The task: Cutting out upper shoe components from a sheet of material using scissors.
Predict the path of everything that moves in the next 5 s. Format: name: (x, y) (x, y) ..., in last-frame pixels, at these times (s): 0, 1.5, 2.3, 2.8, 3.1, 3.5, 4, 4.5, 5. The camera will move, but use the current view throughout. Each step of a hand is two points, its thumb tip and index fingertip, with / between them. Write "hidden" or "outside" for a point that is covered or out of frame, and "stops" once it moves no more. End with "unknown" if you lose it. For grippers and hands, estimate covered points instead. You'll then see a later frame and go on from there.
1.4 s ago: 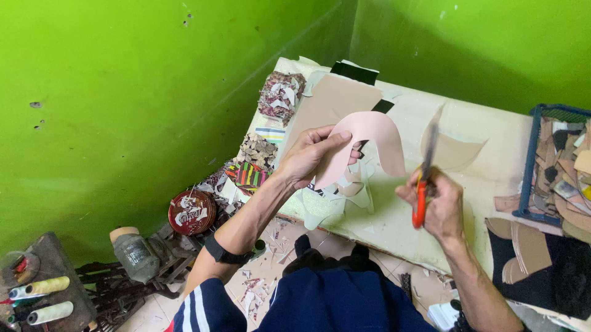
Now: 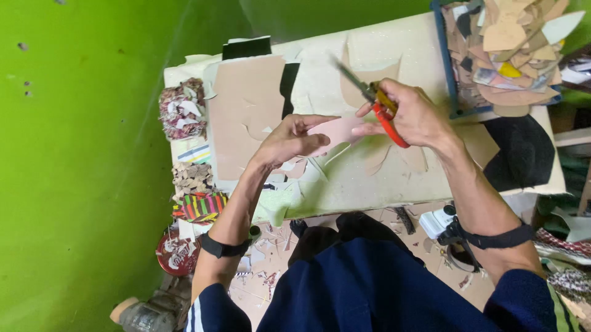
scissors with red and yellow handles: (374, 97) (408, 118) (440, 118) (437, 101) (413, 81) (349, 102) (291, 149) (265, 186) (263, 188)
beige U-shaped shoe upper: (338, 132) (400, 120) (405, 138) stops
beige crescent-shaped shoe upper: (362, 88) (362, 88) (362, 88) (364, 65) (330, 79) (240, 114) (88, 178) (112, 183) (129, 182)
left hand: (326, 141)/(338, 124) (388, 146)/(370, 125) (354, 101)/(337, 78) (345, 61)/(335, 45) (316, 68)/(296, 44) (265, 134)/(194, 121) (188, 172)/(146, 148) (203, 179)/(162, 150) (212, 179)/(173, 151)
right hand: (357, 134)/(371, 112) (411, 130)/(420, 122) (434, 130)/(449, 125) (423, 110)/(435, 107) (384, 101)/(395, 94) (319, 118)/(339, 110) (282, 174)/(291, 157) (261, 214)/(280, 195) (254, 209)/(274, 196)

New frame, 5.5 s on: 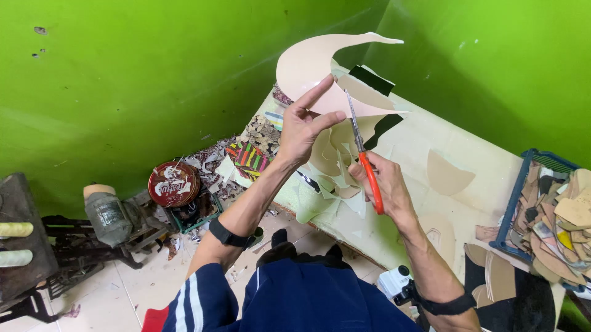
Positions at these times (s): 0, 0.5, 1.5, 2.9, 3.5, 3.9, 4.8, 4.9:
scissors with red and yellow handles: (362, 153) (366, 154) (369, 155) (376, 164) (374, 169) (372, 168) (376, 170) (377, 169)
beige crescent-shaped shoe upper: (304, 68) (318, 66) (336, 70) (367, 95) (370, 106) stops
left hand: (340, 119)/(331, 78) (349, 125)/(338, 80) (350, 129)/(343, 79) (349, 139)/(352, 85) (336, 136)/(351, 99) (342, 144)/(357, 103) (342, 141)/(354, 105) (343, 138)/(353, 102)
right hand: (349, 165)/(359, 173) (355, 164)/(362, 177) (360, 169)/(366, 177) (369, 177)/(380, 192) (369, 191)/(379, 198) (369, 190)/(377, 195) stops

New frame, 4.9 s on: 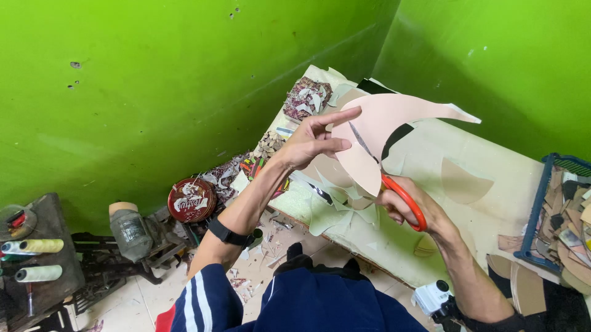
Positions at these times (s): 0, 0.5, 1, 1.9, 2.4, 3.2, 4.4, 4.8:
scissors with red and yellow handles: (383, 177) (394, 181) (385, 173) (383, 174) (385, 173) (385, 180) (389, 164) (390, 166)
beige crescent-shaped shoe upper: (374, 118) (373, 107) (373, 96) (367, 117) (365, 110) (355, 123) (361, 115) (364, 122)
left hand: (348, 147)/(357, 112) (348, 137)/(352, 105) (355, 136)/(350, 102) (346, 142)/(356, 101) (348, 142)/(352, 99) (347, 138)/(357, 103) (356, 130)/(353, 103) (359, 134)/(352, 98)
right hand: (379, 198)/(381, 202) (375, 195)/(380, 196) (376, 189)/(382, 194) (376, 193)/(378, 194) (376, 192)/(381, 195) (377, 196)/(379, 197) (379, 185)/(387, 190) (380, 185)/(387, 193)

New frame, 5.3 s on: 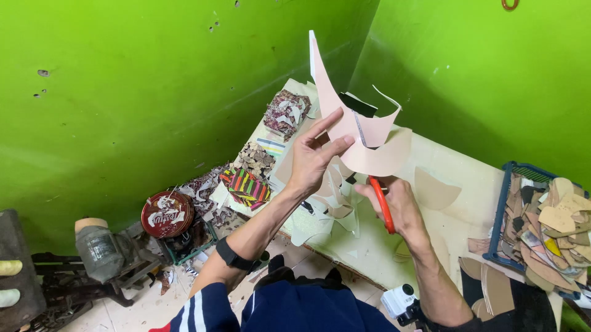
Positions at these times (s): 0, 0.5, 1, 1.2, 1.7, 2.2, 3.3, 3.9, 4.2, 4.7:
scissors with red and yellow handles: (373, 182) (379, 185) (381, 197) (379, 196) (381, 198) (375, 172) (378, 175) (410, 168) (445, 159) (372, 186)
beige crescent-shaped shoe upper: (349, 134) (350, 152) (352, 162) (352, 163) (350, 166) (346, 172) (347, 186) (326, 184) (356, 162) (335, 116)
left hand: (350, 142)/(342, 111) (350, 144)/(344, 113) (351, 150)/(348, 124) (351, 152)/(348, 124) (350, 152)/(347, 124) (349, 158)/(348, 128) (354, 169)/(359, 139) (340, 174)/(351, 122) (350, 170)/(358, 147) (327, 127)/(339, 123)
right hand: (359, 188)/(371, 195) (367, 192)/(374, 195) (365, 193)/(363, 187) (391, 193)/(369, 183) (371, 186)/(366, 191) (383, 206)/(386, 204) (396, 195)/(381, 189) (390, 174)/(390, 179) (399, 168)/(416, 167) (362, 201)/(363, 200)

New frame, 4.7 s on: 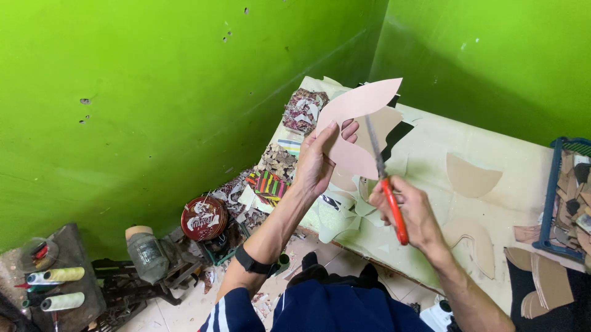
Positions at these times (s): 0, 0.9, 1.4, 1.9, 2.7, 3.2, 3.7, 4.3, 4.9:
scissors with red and yellow handles: (384, 181) (372, 181) (374, 181) (379, 181) (387, 182) stops
beige crescent-shaped shoe upper: (340, 113) (339, 115) (340, 115) (339, 118) (343, 119) (345, 118) (348, 122) (359, 119) (364, 117)
left hand: (332, 124)/(345, 119) (334, 131)/(348, 126) (334, 131)/(348, 124) (334, 131)/(348, 123) (336, 129)/(353, 128) (337, 129)/(353, 129) (340, 131)/(355, 130) stops
right hand: (374, 198)/(376, 196) (357, 198)/(368, 203) (359, 194)/(369, 204) (366, 194)/(378, 204) (372, 199)/(395, 203) (375, 197)/(394, 207) (376, 202)/(397, 208) (379, 199)/(398, 211) (380, 200)/(395, 213)

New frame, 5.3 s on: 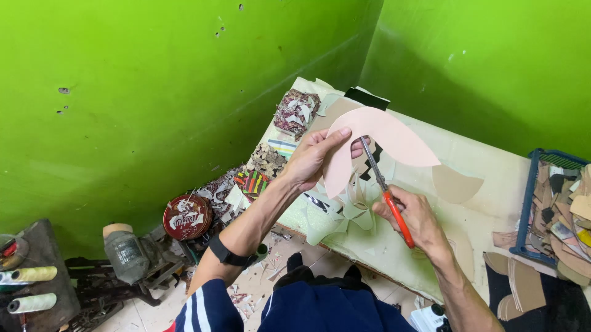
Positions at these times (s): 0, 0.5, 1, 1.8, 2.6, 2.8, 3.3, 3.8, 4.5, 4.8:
scissors with red and yellow handles: (386, 190) (389, 190) (390, 191) (388, 190) (392, 194) (392, 192) (391, 194) (391, 196) (393, 197) (396, 197)
beige crescent-shaped shoe upper: (366, 122) (366, 124) (368, 126) (369, 122) (370, 133) (370, 132) (370, 137) (370, 136) (372, 140) (375, 142)
left hand: (345, 131)/(360, 133) (347, 132)/(359, 135) (349, 129)/(361, 135) (346, 130)/(359, 135) (348, 137)/(359, 141) (348, 136)/(359, 141) (349, 140)/(358, 146) (348, 139)/(357, 147) (351, 141)/(362, 147) (355, 143)/(363, 151)
right hand: (371, 203)/(387, 211) (374, 207)/(394, 212) (374, 208)/(394, 214) (374, 204)/(393, 213) (379, 213)/(398, 215) (378, 212)/(398, 214) (378, 215)/(398, 216) (383, 211)/(405, 222) (383, 220)/(405, 216) (386, 219)/(406, 218)

